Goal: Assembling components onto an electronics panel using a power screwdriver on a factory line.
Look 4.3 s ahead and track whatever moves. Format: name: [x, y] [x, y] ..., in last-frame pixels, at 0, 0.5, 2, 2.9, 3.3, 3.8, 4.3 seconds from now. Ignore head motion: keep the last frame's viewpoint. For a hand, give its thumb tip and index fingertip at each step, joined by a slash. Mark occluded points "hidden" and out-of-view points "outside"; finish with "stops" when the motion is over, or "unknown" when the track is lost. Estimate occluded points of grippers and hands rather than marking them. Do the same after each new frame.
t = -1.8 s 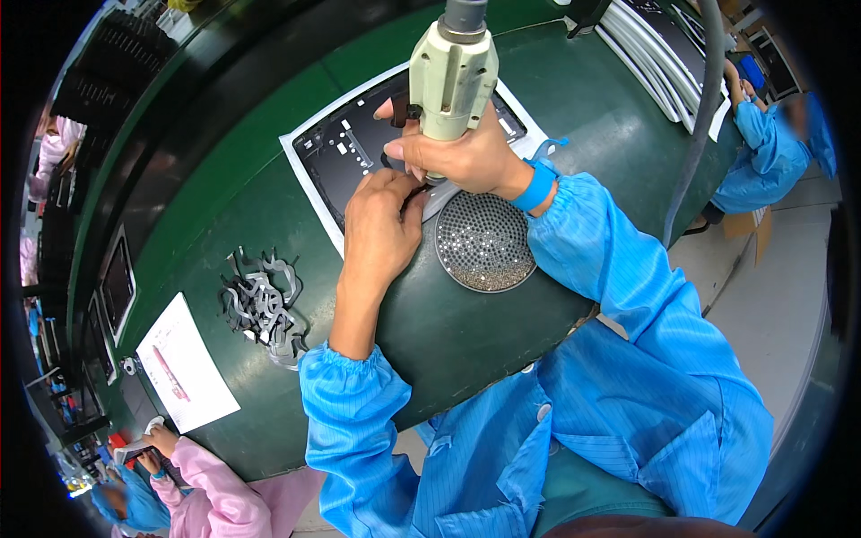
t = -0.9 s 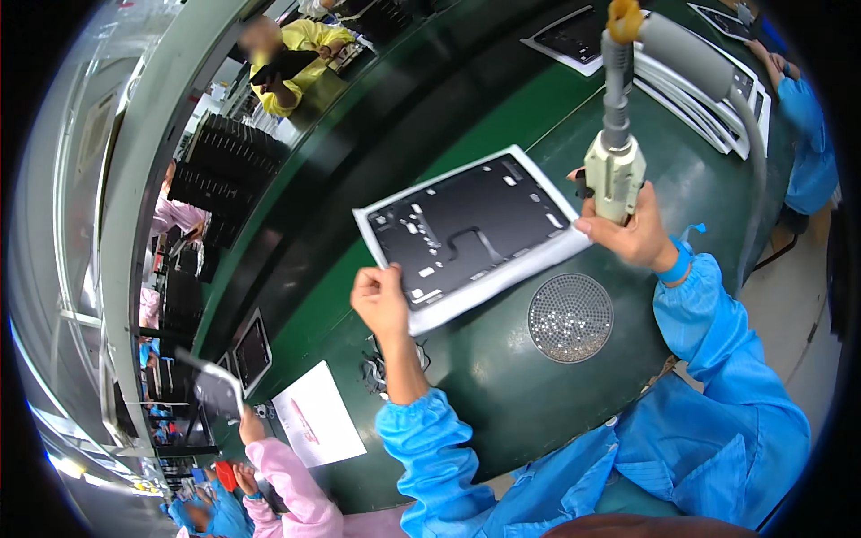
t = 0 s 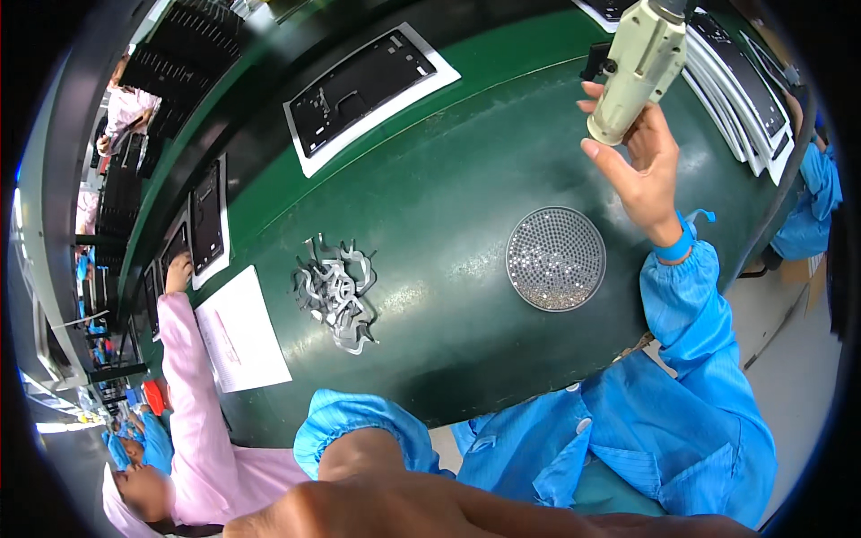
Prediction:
cream power screwdriver: [639, 67] [647, 71] [611, 77] [633, 85] stops
black panel on white foam sheet: [605, 8] [605, 8] [605, 8] [605, 8] [605, 8] [605, 8] [554, 6]
black flex cable: hidden hidden [292, 308] [487, 216] [522, 194] [593, 193] [608, 164]
left hand: [433, 380]/[442, 371] [293, 284]/[280, 283] [305, 310]/[299, 312] [572, 227]/[572, 211] [593, 205]/[590, 188] [559, 120]/[542, 107] [554, 53]/[550, 45]
right hand: [586, 142]/[604, 88] [595, 138]/[619, 84] [585, 150]/[618, 86] [546, 254]/[540, 225] [572, 227]/[573, 218] [621, 254]/[625, 230] [632, 242]/[634, 227]

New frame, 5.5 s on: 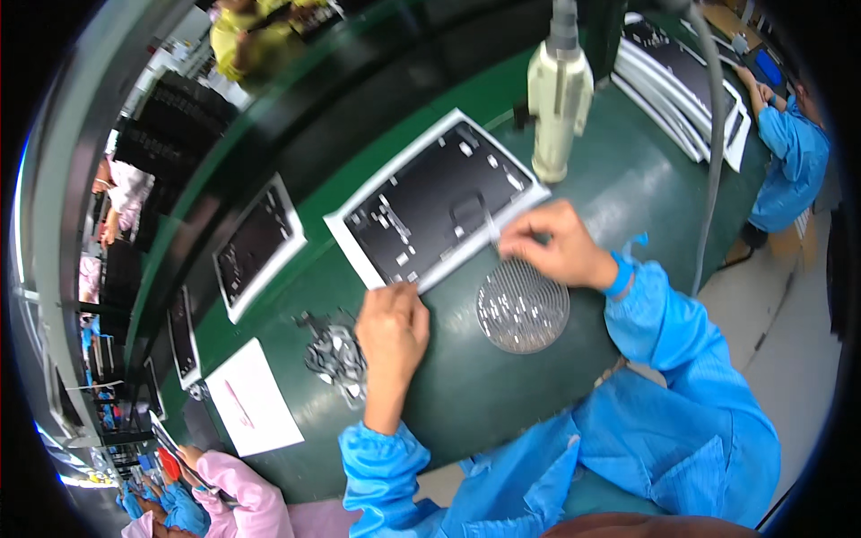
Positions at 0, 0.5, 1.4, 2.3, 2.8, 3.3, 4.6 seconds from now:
cream power screwdriver: [558, 105] [558, 105] [558, 105] [530, 196] [506, 194] [507, 149] [493, 173]
black panel on white foam sheet: [433, 202] [451, 198] [447, 206] [440, 214] [440, 201] [432, 200] [418, 209]
black flex cable: [471, 199] [451, 193] [444, 216] [451, 219] [449, 213] [442, 215] [432, 218]
left hand: [418, 298]/[413, 286] [453, 260]/[451, 251] [456, 263]/[461, 252] [471, 269]/[478, 259] [462, 269]/[475, 247] [455, 267]/[466, 249] [446, 263]/[457, 247]
right hand: [509, 243]/[509, 244] [482, 221]/[484, 216] [496, 233]/[490, 227] [472, 265]/[464, 226] [458, 247]/[454, 221] [441, 215]/[439, 186] [439, 224]/[436, 198]

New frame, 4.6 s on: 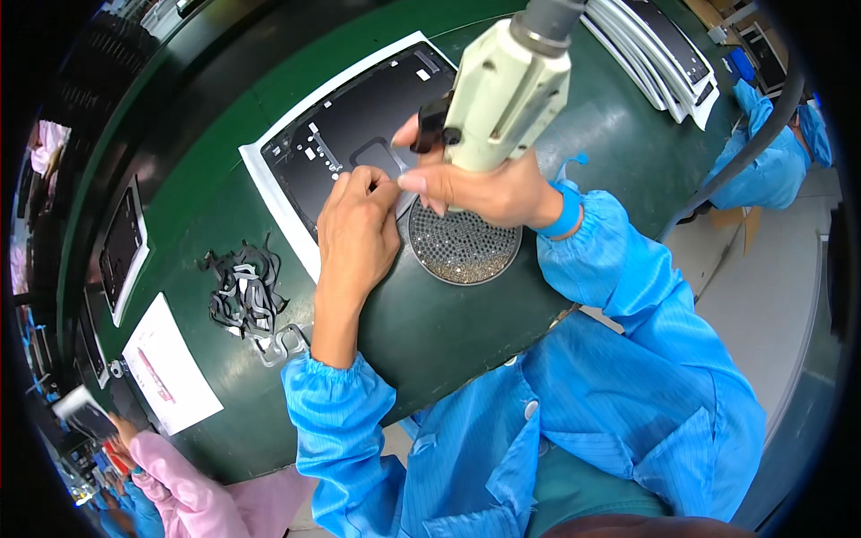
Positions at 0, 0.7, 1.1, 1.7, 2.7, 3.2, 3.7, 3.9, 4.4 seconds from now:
cream power screwdriver: [504, 101] [474, 135] [482, 133] [424, 67] [451, 73] [448, 82] [513, 18] [495, 1] outside
black panel on white foam sheet: [361, 137] [365, 134] [365, 132] [358, 146] [361, 150] [372, 141] [382, 149] [382, 149] [370, 121]
black flex cable: [374, 141] [373, 139] [373, 138] [358, 154] hidden hidden [384, 143] [384, 143] [375, 123]
left hand: [388, 204]/[405, 182] [389, 206]/[401, 185] [384, 203]/[395, 183] [395, 201]/[386, 185] [401, 205]/[399, 185] [401, 206]/[392, 198] [418, 226]/[412, 212] [270, 208]/[254, 223] [262, 195]/[266, 211]
right hand: [405, 179]/[399, 128] [405, 212]/[390, 160] [400, 209]/[389, 145] [350, 143]/[347, 108] [358, 158]/[350, 117] [360, 173]/[348, 122] [403, 83]/[400, 46] [418, 47]/[422, 25] [479, 9]/outside

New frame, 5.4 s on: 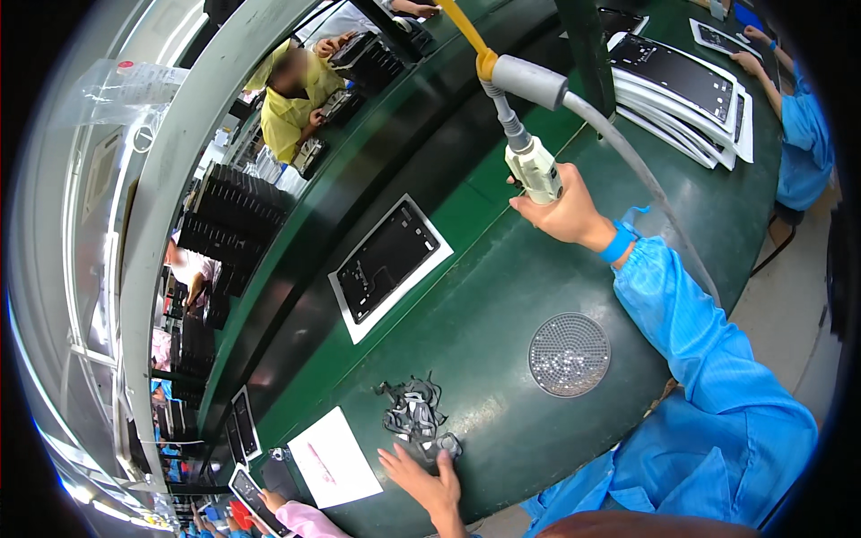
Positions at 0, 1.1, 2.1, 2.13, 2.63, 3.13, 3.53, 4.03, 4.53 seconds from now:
cream power screwdriver: [534, 171] [532, 177] [539, 168] [541, 168] [552, 161] [545, 175] [541, 178] stops
left hand: [444, 451]/[395, 445] [496, 316]/[458, 299] [510, 321]/[475, 302] unknown
right hand: [518, 202]/[519, 184] [511, 220]/[506, 191] [513, 220]/[515, 203] [513, 220]/[514, 203] [521, 211]/[511, 161] [516, 225]/[506, 190] [513, 226]/[510, 194] stops

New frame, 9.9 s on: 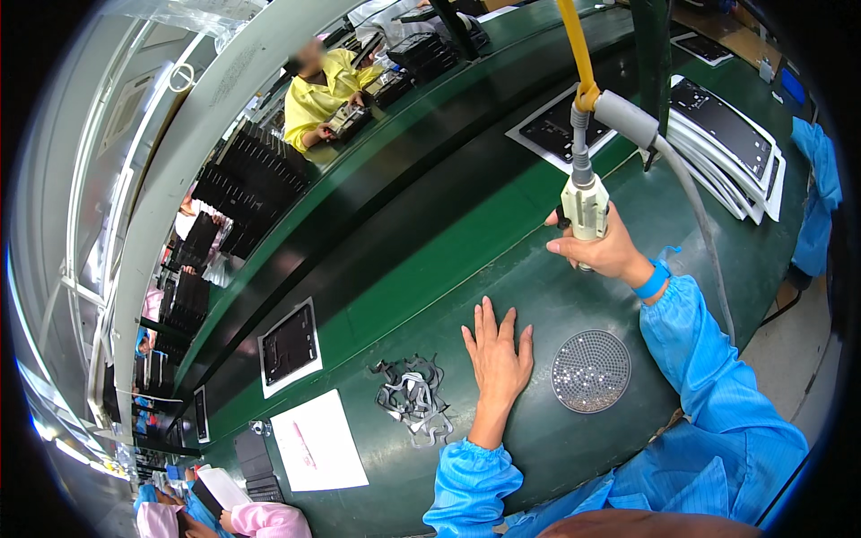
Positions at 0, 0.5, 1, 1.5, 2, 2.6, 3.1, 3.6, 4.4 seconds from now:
cream power screwdriver: [585, 208] [600, 213] [688, 195] [673, 230] [683, 224] [655, 182] [651, 161] [641, 195] [635, 192]
black panel on white foam sheet: [558, 130] [558, 130] [558, 130] [558, 132] [537, 236] [516, 297] stops
black flex cable: hidden hidden hidden hidden hidden hidden hidden [410, 406] [451, 370]
right hand: [553, 245]/[553, 221] [566, 254]/[570, 232] [648, 231]/[649, 207] [638, 267]/[645, 232] [643, 266]/[646, 225] [622, 225]/[630, 194] [623, 220]/[630, 187] [659, 228]/[676, 191] [590, 319]/[593, 294]

